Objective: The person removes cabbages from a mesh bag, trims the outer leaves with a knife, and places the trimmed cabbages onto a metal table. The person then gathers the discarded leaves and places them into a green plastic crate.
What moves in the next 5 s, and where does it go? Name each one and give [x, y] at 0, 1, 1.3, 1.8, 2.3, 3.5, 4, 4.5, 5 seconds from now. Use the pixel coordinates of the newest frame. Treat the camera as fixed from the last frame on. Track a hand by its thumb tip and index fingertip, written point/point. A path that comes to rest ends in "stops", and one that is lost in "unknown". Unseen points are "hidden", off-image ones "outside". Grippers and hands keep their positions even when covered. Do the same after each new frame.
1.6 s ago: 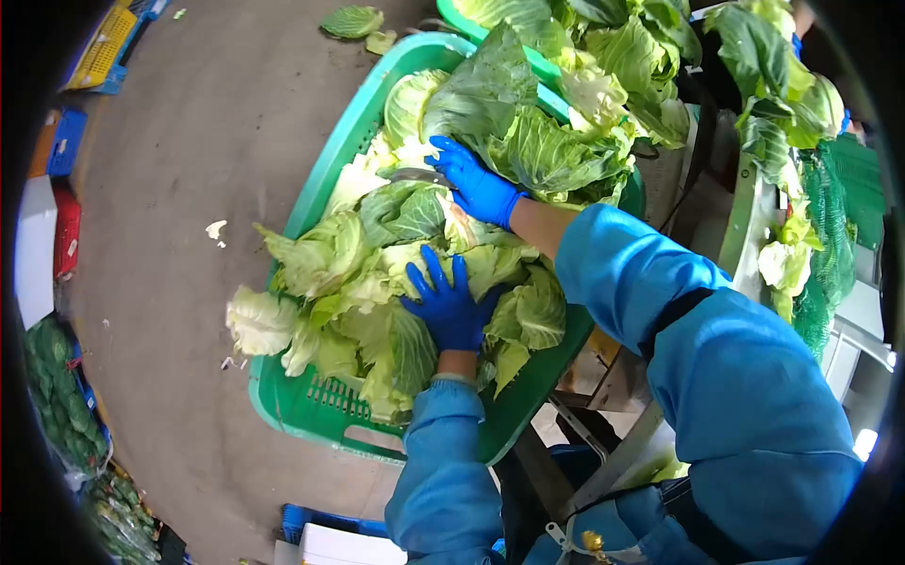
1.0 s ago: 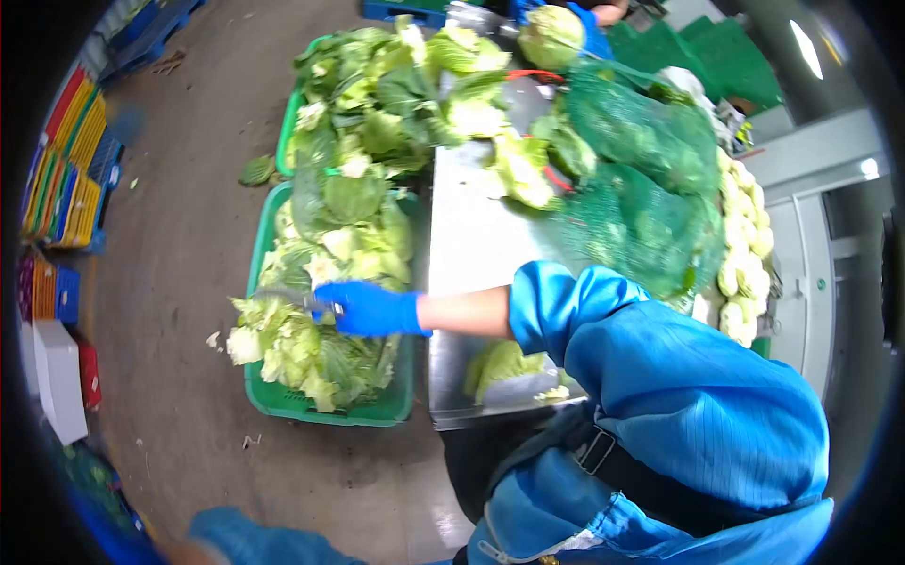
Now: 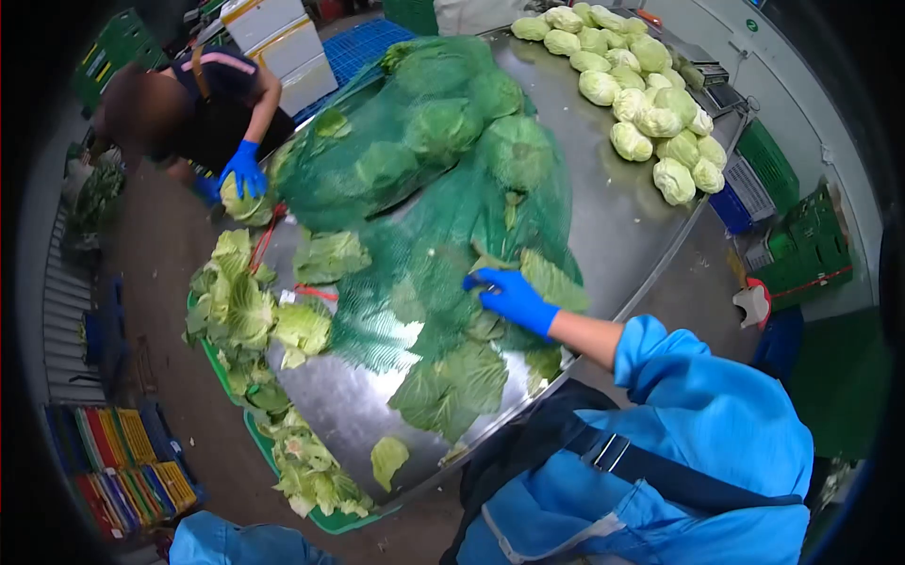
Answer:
curved knife with wooden handle: [484, 287] [511, 287] [501, 325] [444, 354] [388, 381] hidden hidden hidden hidden
pale green cabbage: [441, 290] [475, 311] [464, 323] [416, 387] [407, 402] [415, 403] [419, 401] [410, 382] [417, 389]
left hand: outside/[165, 511] [490, 247]/[488, 236] [469, 289]/[450, 271] [423, 415]/[390, 405] [429, 421]/[371, 404] [432, 413]/[376, 394] [434, 406]/[379, 388] [414, 379]/[366, 365] [440, 419]/[385, 400]
right hand: [484, 294]/[472, 278] [506, 298]/[506, 284] [512, 335]/[509, 327] [447, 394]/[430, 354] [420, 413]/[404, 383] [461, 404]/[449, 392] [446, 396]/[444, 389] [444, 376]/[442, 370] [463, 381]/[464, 374]

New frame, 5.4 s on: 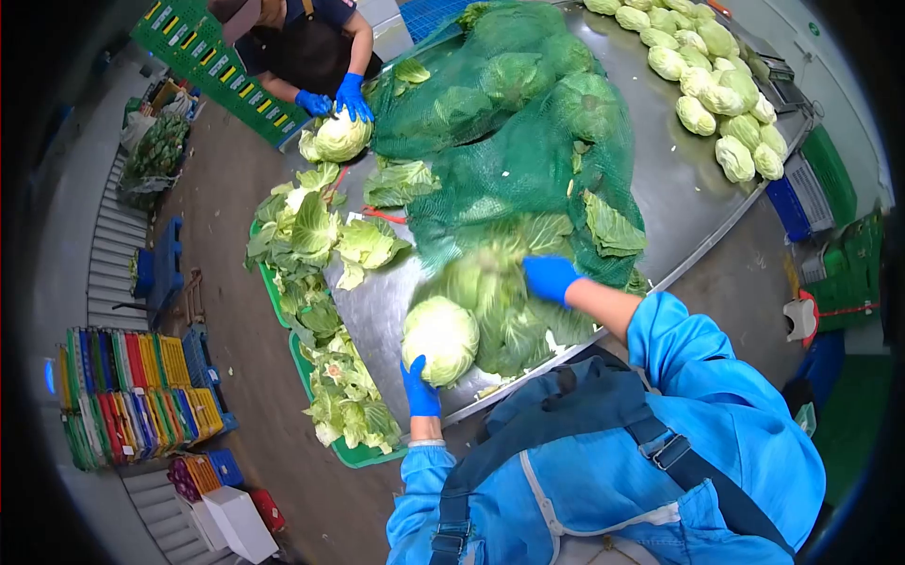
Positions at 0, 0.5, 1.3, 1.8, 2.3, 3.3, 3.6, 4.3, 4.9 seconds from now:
curved knife with wooden handle: hidden hidden [446, 306] [459, 311] [464, 305] [460, 283] [477, 317] [479, 315] [491, 289]
pale green cabbage: [440, 340] [459, 333] [450, 339] [443, 322] [440, 322] [458, 331] [456, 325] stops
cabbage stem with dark outer leaves: [502, 282] [473, 225] stops
left hand: [427, 360]/[410, 347] [461, 340]/[428, 348] [441, 341]/[414, 326] [441, 328]/[408, 319] [434, 329]/[409, 317] [419, 336]/[400, 328] [465, 337]/[420, 325] [463, 328]/[420, 319] [462, 325]/[421, 316]
right hand: [526, 280]/[524, 273] [470, 303]/[469, 294] [464, 319]/[452, 305] [484, 313]/[478, 304] [490, 303]/[483, 295] [463, 312]/[474, 293] [493, 323]/[493, 312] [509, 325]/[506, 317] [504, 300]/[502, 292]

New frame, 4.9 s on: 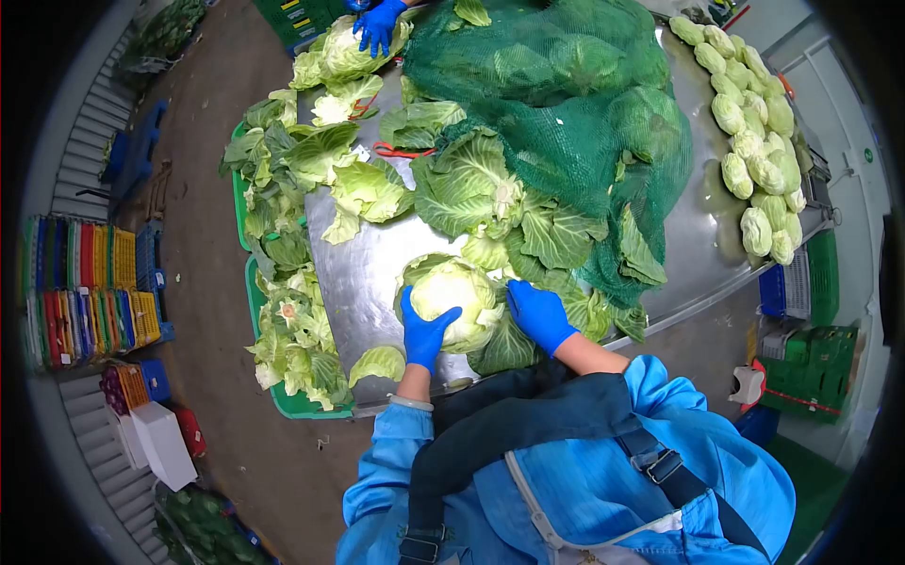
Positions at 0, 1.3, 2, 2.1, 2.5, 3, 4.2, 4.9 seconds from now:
curved knife with wooden handle: [502, 281] [548, 326] [529, 274] [528, 265] [531, 278] hidden hidden hidden
pale green cabbage: [454, 304] [503, 342] [493, 357] [480, 358] [428, 296] [473, 308] [450, 311] [530, 306]
left hand: [458, 311]/[412, 286] [450, 325]/[446, 315] [454, 367]/[447, 319] [428, 356]/[439, 321] [383, 314]/[399, 276] [442, 310]/[447, 296] [419, 336]/[411, 299] [488, 304]/[469, 270]
right hand: [513, 298]/[513, 288] [541, 311]/[516, 294] [543, 317]/[523, 300] [540, 312]/[524, 298] [519, 333]/[519, 264] [540, 286]/[535, 260] [499, 251]/[500, 251] [554, 308]/[545, 269]

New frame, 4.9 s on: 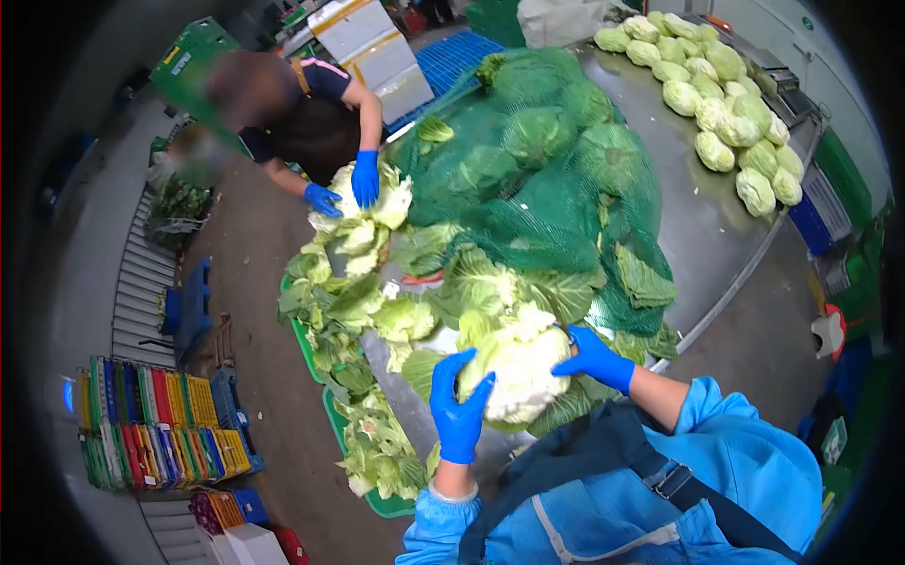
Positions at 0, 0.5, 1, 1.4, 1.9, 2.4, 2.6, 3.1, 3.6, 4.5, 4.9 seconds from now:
curved knife with wooden handle: hidden [556, 304] [565, 308] [572, 311] [575, 347] [683, 299] [705, 240] [739, 105] [606, 120] [632, 164] [601, 222]
pale green cabbage: [518, 371] [516, 364] [488, 376] [512, 373] [467, 371] [622, 286] [653, 228] [734, 85] [749, 113] stops
leafy cabbage with brown rot: [609, 157] [609, 157] [609, 157] [609, 157] [609, 157] [609, 157] [609, 157] [609, 157] [609, 157] [565, 230] [584, 274]
green mesh bag: [573, 215] [573, 215] [573, 215] [573, 215] [573, 215] [573, 215] [573, 215] [577, 217] [562, 226] [633, 220] [619, 230]
left hand: [487, 380]/[466, 359] [487, 379]/[469, 346] [499, 411]/[438, 365] [497, 452]/[474, 388] [438, 411]/[458, 372] [606, 296]/[594, 279] [643, 232]/[632, 224] [611, 241]/[605, 240] [598, 235]/[571, 230] [571, 229]/[544, 217] [604, 284]/[559, 274]
right hand: [549, 366]/[539, 337] [553, 355]/[538, 322] [567, 303]/[573, 282] [569, 368]/[539, 348] [547, 393]/[543, 369] [667, 264]/[648, 271] [703, 198]/[684, 202] [734, 84]/[732, 86] [606, 136]/[602, 133] [650, 187]/[629, 167] [607, 246]/[606, 238]

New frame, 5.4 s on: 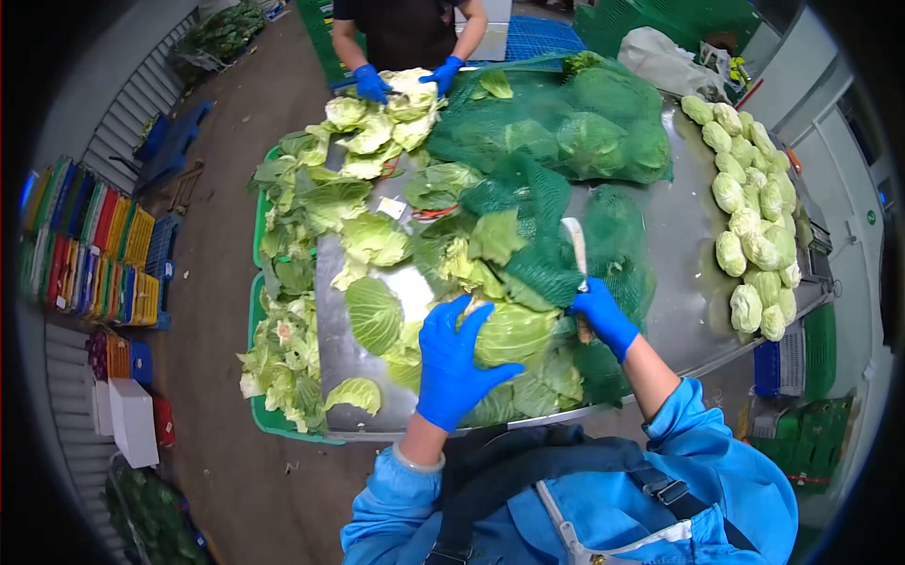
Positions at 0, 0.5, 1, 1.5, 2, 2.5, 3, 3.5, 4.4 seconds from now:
curved knife with wooden handle: [580, 266] [539, 280] [517, 310] [321, 342] [306, 397] [651, 241] [504, 276] [349, 298] hidden
leafy cabbage with brown rot: [511, 331] [442, 347] [461, 344] [337, 355] [291, 385] [291, 385] [291, 385] hidden hidden
green mesh bag: [566, 261] [540, 253] [522, 244] [522, 244] [522, 244] [522, 244] [447, 227] [275, 287] [232, 352]
bunch of loose cabbage leaves: [424, 353] [424, 353] [424, 353] [424, 353] [424, 353] [424, 353] [437, 356] [353, 408] [309, 403]
left hand: [515, 365]/[490, 313] [420, 399]/[409, 383] [456, 396]/[418, 365] [339, 429]/[314, 403] [352, 467]/[349, 460] [429, 397]/[423, 379] [531, 396]/[542, 373] [359, 422]/[365, 403] [307, 393]/[297, 388]
right hand: [569, 300]/[573, 300] [516, 308]/[519, 298] [498, 350]/[500, 312] [307, 406]/[279, 321] [331, 392]/[303, 387] [647, 269]/[643, 239] [501, 283]/[497, 250] [361, 309]/[349, 287] [294, 366]/[291, 359]

